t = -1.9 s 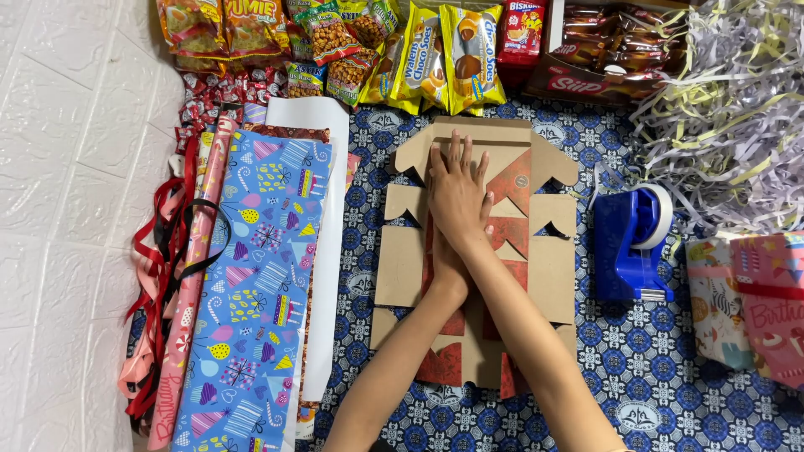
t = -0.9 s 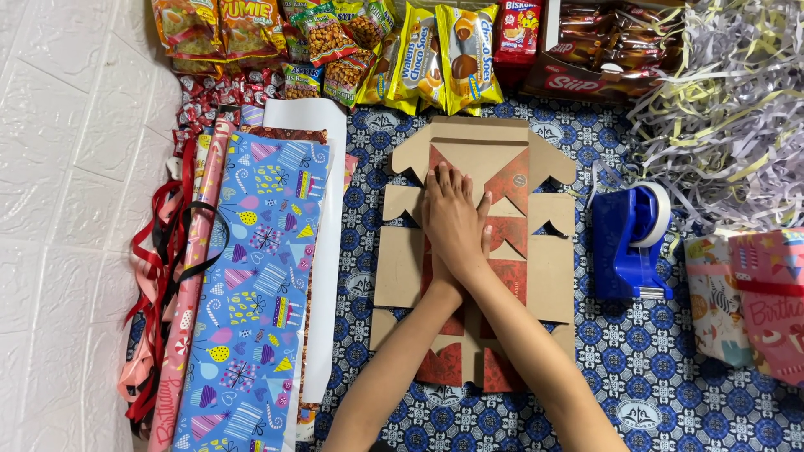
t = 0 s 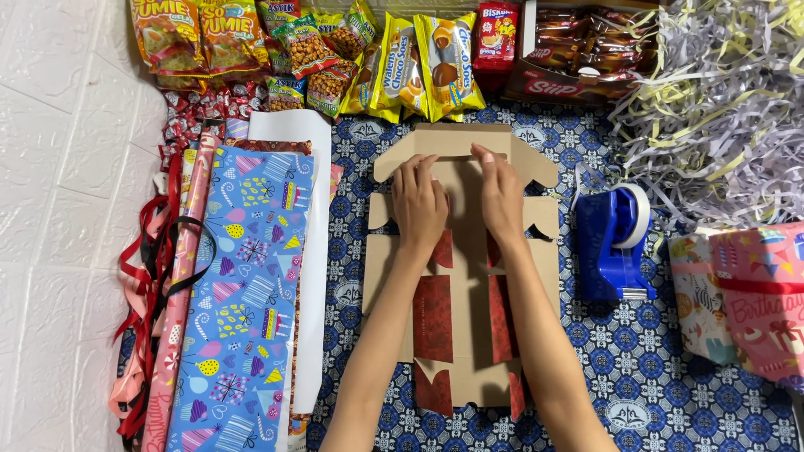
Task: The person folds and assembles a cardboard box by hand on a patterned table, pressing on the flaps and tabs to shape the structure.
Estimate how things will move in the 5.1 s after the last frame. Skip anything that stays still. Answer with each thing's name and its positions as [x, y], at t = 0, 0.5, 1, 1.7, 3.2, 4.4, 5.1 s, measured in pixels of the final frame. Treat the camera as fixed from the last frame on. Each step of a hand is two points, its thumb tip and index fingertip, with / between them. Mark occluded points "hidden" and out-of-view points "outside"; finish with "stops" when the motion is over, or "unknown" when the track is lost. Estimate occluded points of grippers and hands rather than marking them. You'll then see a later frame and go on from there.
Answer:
left hand: [430, 179]/[437, 157] [429, 184]/[436, 158] [445, 185]/[439, 164] [451, 192]/[448, 162] [440, 183]/[424, 157] [442, 186]/[433, 158] [436, 185]/[424, 157]
right hand: [488, 155]/[472, 143] [487, 176]/[483, 143] [465, 180]/[453, 156] [465, 185]/[456, 157] [478, 178]/[484, 151] [463, 184]/[458, 156] [473, 183]/[476, 153]

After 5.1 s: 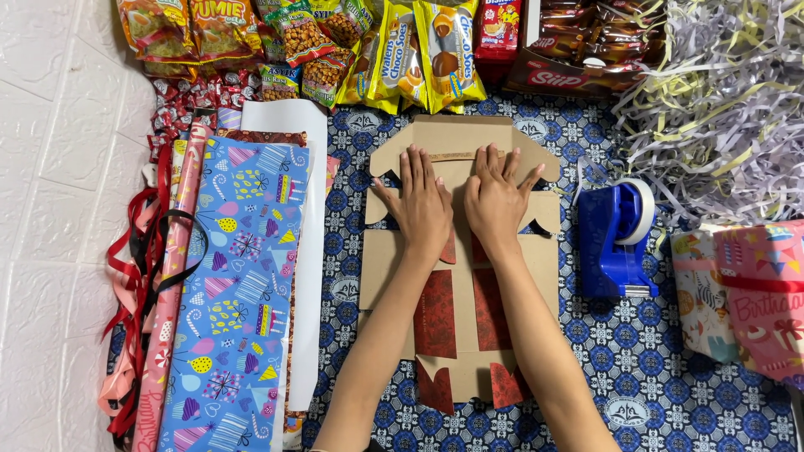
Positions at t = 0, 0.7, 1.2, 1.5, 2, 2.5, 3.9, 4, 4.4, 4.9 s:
red and brown cardboard box blank: [464, 275] [466, 276] [464, 251] [463, 218] [462, 224] [461, 223] [456, 216] [458, 215] [459, 217] [460, 227]
left hand: [439, 180]/[426, 152] [446, 184]/[437, 155] [417, 162]/[419, 151] [411, 175]/[423, 161] [432, 272]/[433, 260] [386, 297]/[416, 262] [391, 259]/[408, 240] [387, 255]/[410, 229] [394, 255]/[408, 238] [452, 243]/[458, 220]
right hand: [477, 179]/[479, 148] [476, 169]/[469, 153] [498, 129]/[494, 125] [527, 120]/[531, 118] [511, 282]/[511, 277] [513, 326]/[493, 287] [522, 296]/[508, 259] [524, 299]/[512, 246] [455, 296]/[450, 256] [470, 255]/[467, 251]

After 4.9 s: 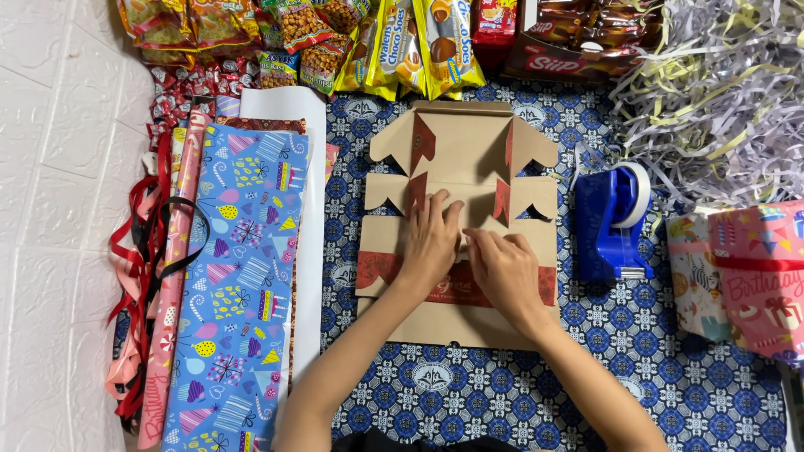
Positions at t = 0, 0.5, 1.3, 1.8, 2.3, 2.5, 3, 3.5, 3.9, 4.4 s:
left hand: [451, 230]/[457, 207] [442, 205]/[427, 174] [433, 202]/[419, 170] [449, 235]/[454, 211] [433, 229]/[436, 230] [427, 211]/[435, 204] [449, 228]/[450, 201] [431, 224]/[413, 189] [453, 236]/[448, 197] [431, 224]/[408, 189]
right hand: [470, 241]/[467, 236] [487, 214]/[494, 183] [460, 317]/[459, 252] [471, 302]/[467, 272] [490, 236]/[494, 237] [484, 213]/[484, 211] [475, 208]/[475, 195] [483, 229]/[498, 196] [475, 237]/[481, 198] [486, 230]/[503, 193]

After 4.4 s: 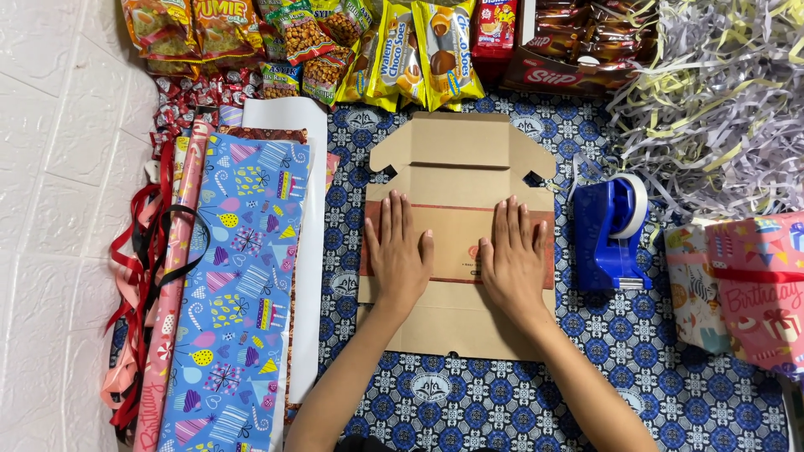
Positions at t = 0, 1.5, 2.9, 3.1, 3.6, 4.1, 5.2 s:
red and brown cardboard box blank: [459, 229] [456, 228] [458, 249] stops
left hand: [429, 233]/[407, 198] [444, 236]/[446, 203] [452, 235]/[438, 196] [450, 236]/[437, 197] [447, 236]/[440, 202] [444, 232]/[438, 199] [441, 232]/[433, 200]
right hand: [483, 239]/[500, 203] [470, 240]/[467, 207] [480, 237]/[474, 212] [467, 227]/[478, 190] [453, 230]/[463, 196] [467, 230]/[456, 197] [470, 225]/[471, 194]

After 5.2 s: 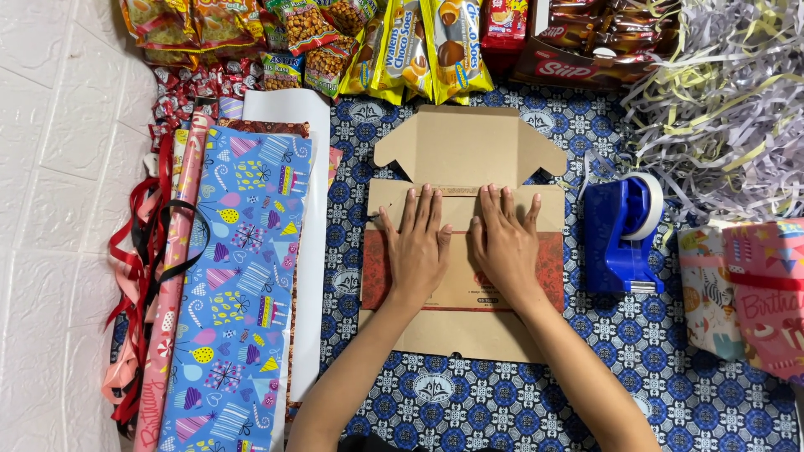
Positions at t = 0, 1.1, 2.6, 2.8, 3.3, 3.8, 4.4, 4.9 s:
right hand: [479, 219]/[481, 187] [466, 220]/[465, 187] [465, 226]/[456, 191] [467, 224]/[456, 190] [475, 217]/[473, 184] [481, 216]/[484, 182] [466, 217]/[463, 186] [474, 213]/[478, 183]

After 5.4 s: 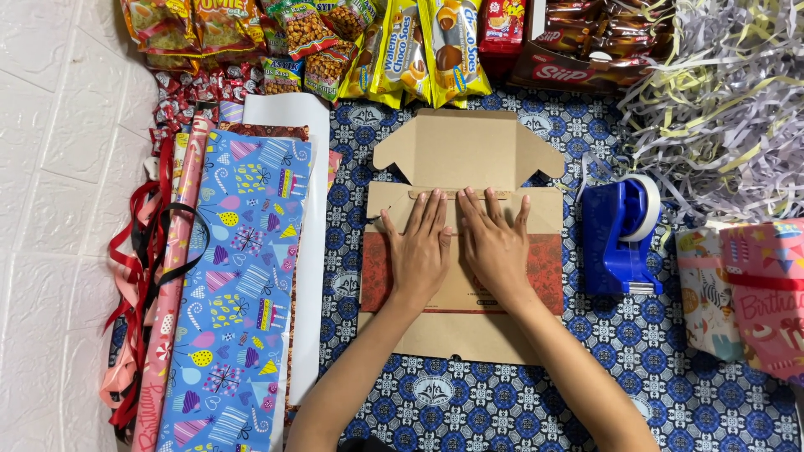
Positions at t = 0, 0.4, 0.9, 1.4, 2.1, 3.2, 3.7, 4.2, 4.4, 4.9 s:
left hand: [450, 227]/[446, 196] [442, 224]/[432, 192] [447, 227]/[447, 194] [471, 255]/[460, 252] [465, 297]/[482, 278] [487, 325]/[470, 315] [447, 230]/[446, 197] [446, 230]/[440, 196] [450, 230]/[436, 193] [456, 234]/[449, 197]
right hand: [465, 221]/[458, 192] [479, 216]/[477, 189] [469, 220]/[457, 194] [479, 209]/[481, 198] [511, 152]/[501, 147] [466, 274]/[453, 244] [471, 243]/[467, 216] [482, 216]/[490, 187] [482, 216]/[498, 187] [461, 225]/[456, 194]

